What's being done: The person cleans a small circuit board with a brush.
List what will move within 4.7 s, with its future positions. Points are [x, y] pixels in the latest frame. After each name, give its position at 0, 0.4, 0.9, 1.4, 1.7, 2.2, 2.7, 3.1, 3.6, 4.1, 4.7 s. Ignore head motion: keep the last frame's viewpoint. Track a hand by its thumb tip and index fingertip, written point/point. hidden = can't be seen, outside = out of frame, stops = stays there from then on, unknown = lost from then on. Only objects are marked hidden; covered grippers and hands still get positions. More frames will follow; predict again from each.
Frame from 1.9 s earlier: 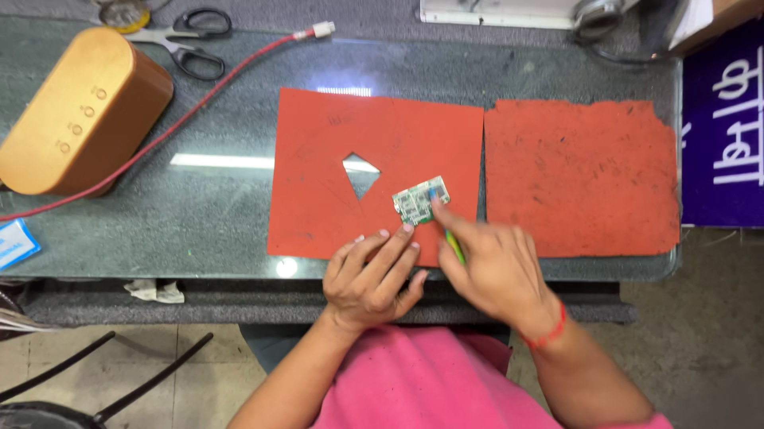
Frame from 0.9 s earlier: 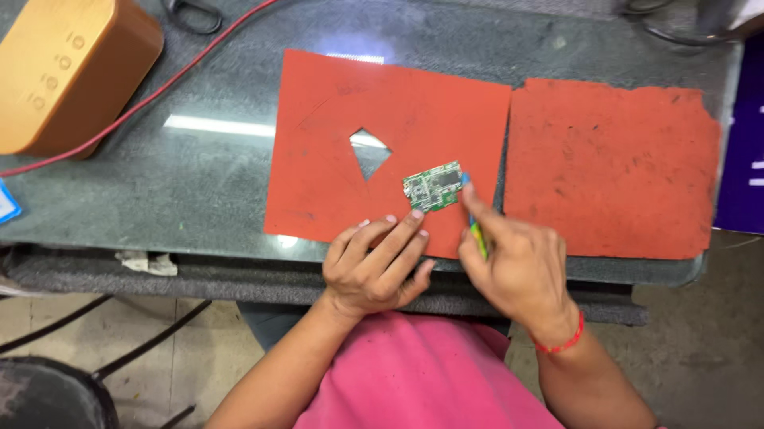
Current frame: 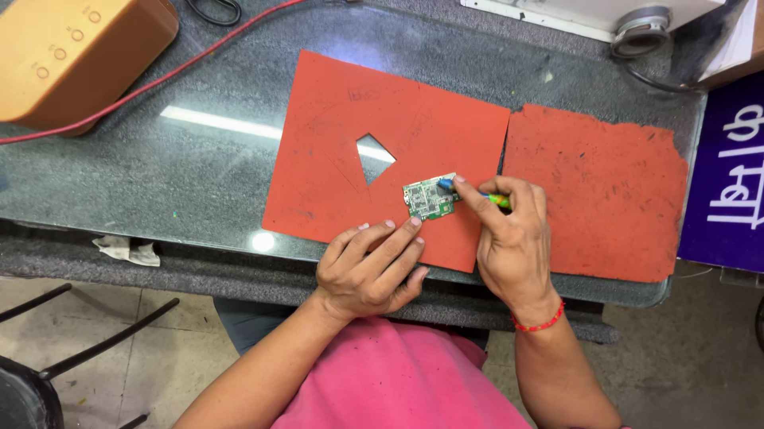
blue and green toothbrush: [483, 197] [473, 208] [445, 215] [483, 184] [457, 179] [439, 180] [431, 183] [447, 183] [428, 203] [447, 208] [420, 195]
right hand: [490, 210]/[455, 179] [471, 222]/[434, 198] [452, 248]/[444, 211] [490, 199]/[465, 167] [484, 194]/[459, 176] [465, 192]/[445, 180] [453, 189]/[439, 181] [476, 194]/[454, 182] [455, 213]/[438, 203] [454, 218]/[430, 206] [451, 206]/[424, 191]

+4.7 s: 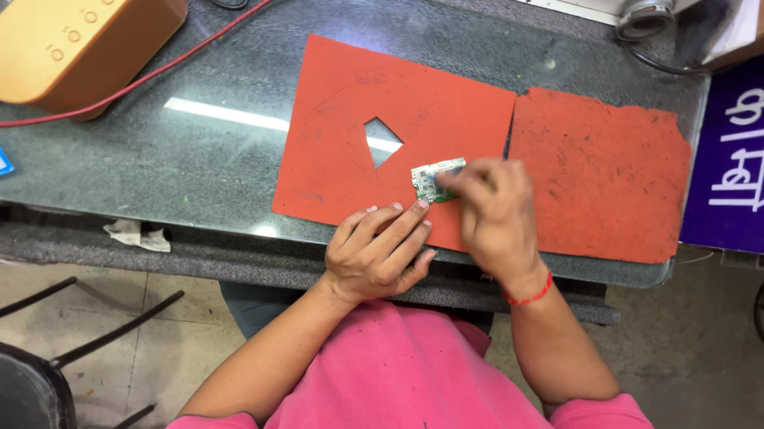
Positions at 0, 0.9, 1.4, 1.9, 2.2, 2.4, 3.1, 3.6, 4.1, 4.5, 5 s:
blue and green toothbrush: [434, 181] [470, 183] [465, 187] [465, 185] [471, 177] [458, 174] [456, 182] [455, 171] [428, 188] [446, 164] [454, 161]
right hand: [465, 192]/[440, 177] [477, 194]/[454, 192] [475, 198]/[450, 195] [465, 196]/[450, 181] [467, 193]/[451, 178] [474, 188]/[453, 177] [477, 190]/[464, 186] [471, 176]/[463, 173] [446, 194]/[428, 185] [465, 171]/[453, 165] [472, 169]/[462, 164]

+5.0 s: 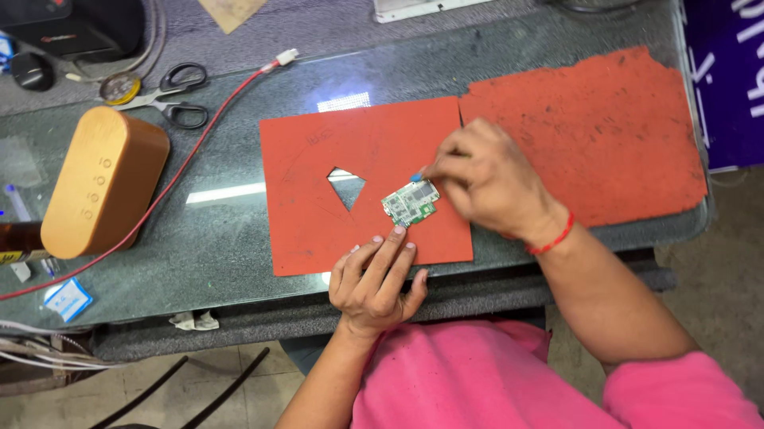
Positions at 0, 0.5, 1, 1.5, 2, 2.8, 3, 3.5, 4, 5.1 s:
blue and green toothbrush: [420, 176] [415, 184] [428, 196] [426, 181] [426, 207] [419, 186] [413, 193] [405, 197] [414, 215] [438, 198]
left hand: [422, 264]/[409, 240] [419, 262]/[406, 240] [421, 259]/[406, 236] [420, 264]/[407, 242] [421, 262]/[408, 239] [420, 264]/[406, 242] [420, 264]/[406, 242] [421, 267]/[406, 244] [421, 267]/[406, 243] [419, 236]/[390, 201]
right hand: [442, 176]/[427, 177] [440, 183]/[424, 186] [438, 207]/[425, 208] [446, 181]/[434, 178] [453, 206]/[440, 207] [434, 187]/[419, 188] [427, 196]/[412, 195] [422, 204]/[406, 203] [426, 222]/[412, 221] [451, 205]/[437, 196]

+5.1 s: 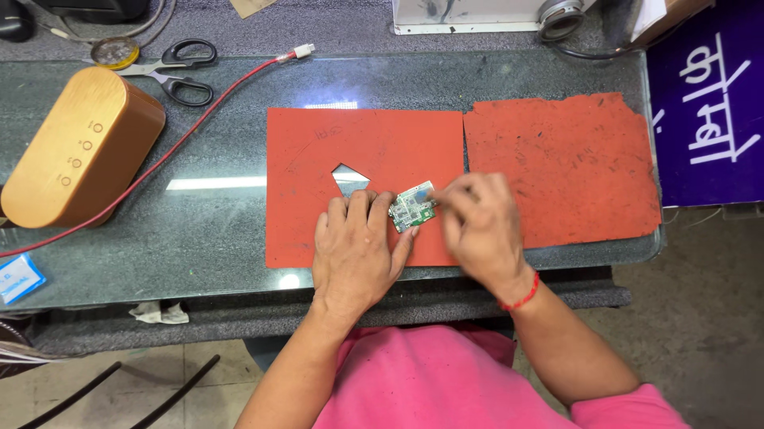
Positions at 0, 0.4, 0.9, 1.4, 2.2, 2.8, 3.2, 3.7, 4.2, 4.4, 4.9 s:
blue and green toothbrush: [432, 195] [440, 203] [417, 193] [432, 201] [437, 208] [449, 206] [459, 222] [449, 202] [454, 189] [447, 194] [430, 208]
small green circuit board: [412, 206] [413, 190] [407, 193] [410, 201] [409, 201] [410, 201] [411, 200] [407, 201] stops
left hand: [412, 230]/[387, 192] [412, 234]/[401, 213] [411, 238]/[402, 219] [410, 230]/[387, 188] [409, 231]/[393, 198] [409, 229]/[394, 196] [408, 229]/[393, 193] stops
right hand: [443, 203]/[432, 193] [441, 213]/[423, 201] [427, 205]/[406, 201] [461, 229]/[430, 201] [432, 217]/[423, 183] [454, 214]/[439, 181] [456, 229]/[442, 195] [458, 218]/[447, 186] [463, 196]/[426, 179] [458, 205]/[417, 201] [435, 217]/[408, 209]

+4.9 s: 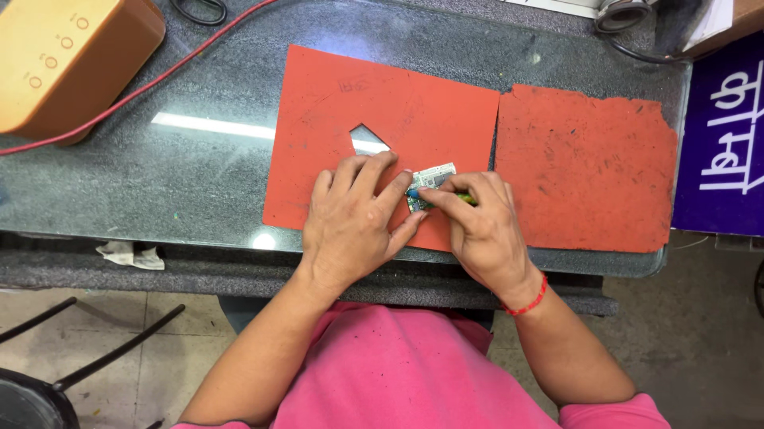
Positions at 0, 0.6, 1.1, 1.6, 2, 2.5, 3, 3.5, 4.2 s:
blue and green toothbrush: [449, 197] [459, 185] [447, 167] [454, 170] [436, 188] [427, 178] [451, 167] [460, 168] [441, 177]
left hand: [420, 215]/[408, 172] [331, 413]/[314, 413] [416, 318]/[395, 306] [426, 213]/[412, 167] [423, 213]/[405, 162] [423, 212]/[407, 163] [419, 212]/[404, 170] [416, 214]/[404, 173] [406, 204]/[410, 160]
right hand: [451, 206]/[425, 193] [475, 200]/[446, 188] [457, 176]/[431, 167] [478, 178]/[458, 168] [443, 201]/[423, 193] [452, 186]/[430, 177] [477, 175]/[458, 167] [480, 171]/[465, 165] [472, 176]/[454, 182]

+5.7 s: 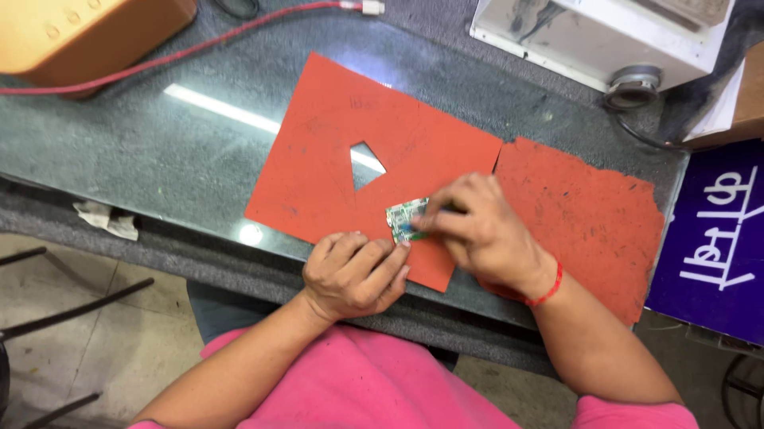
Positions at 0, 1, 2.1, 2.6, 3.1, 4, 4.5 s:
blue and green toothbrush: [411, 225] [420, 209] [430, 221] [414, 216] [435, 219] [446, 230] [436, 214]
small green circuit board: [409, 220] [411, 226] [413, 216] [413, 216] [413, 216] [427, 212] [424, 216]
left hand: [403, 262]/[405, 241] [402, 264]/[404, 246] [421, 358]/[392, 347] outside outside [417, 245]/[408, 198] [416, 250]/[407, 207]
right hand: [442, 230]/[418, 227] [443, 213]/[426, 209] [446, 236]/[426, 223] [430, 224]/[420, 219] [449, 227]/[441, 222] [451, 241]/[431, 228] [454, 228]/[440, 215]

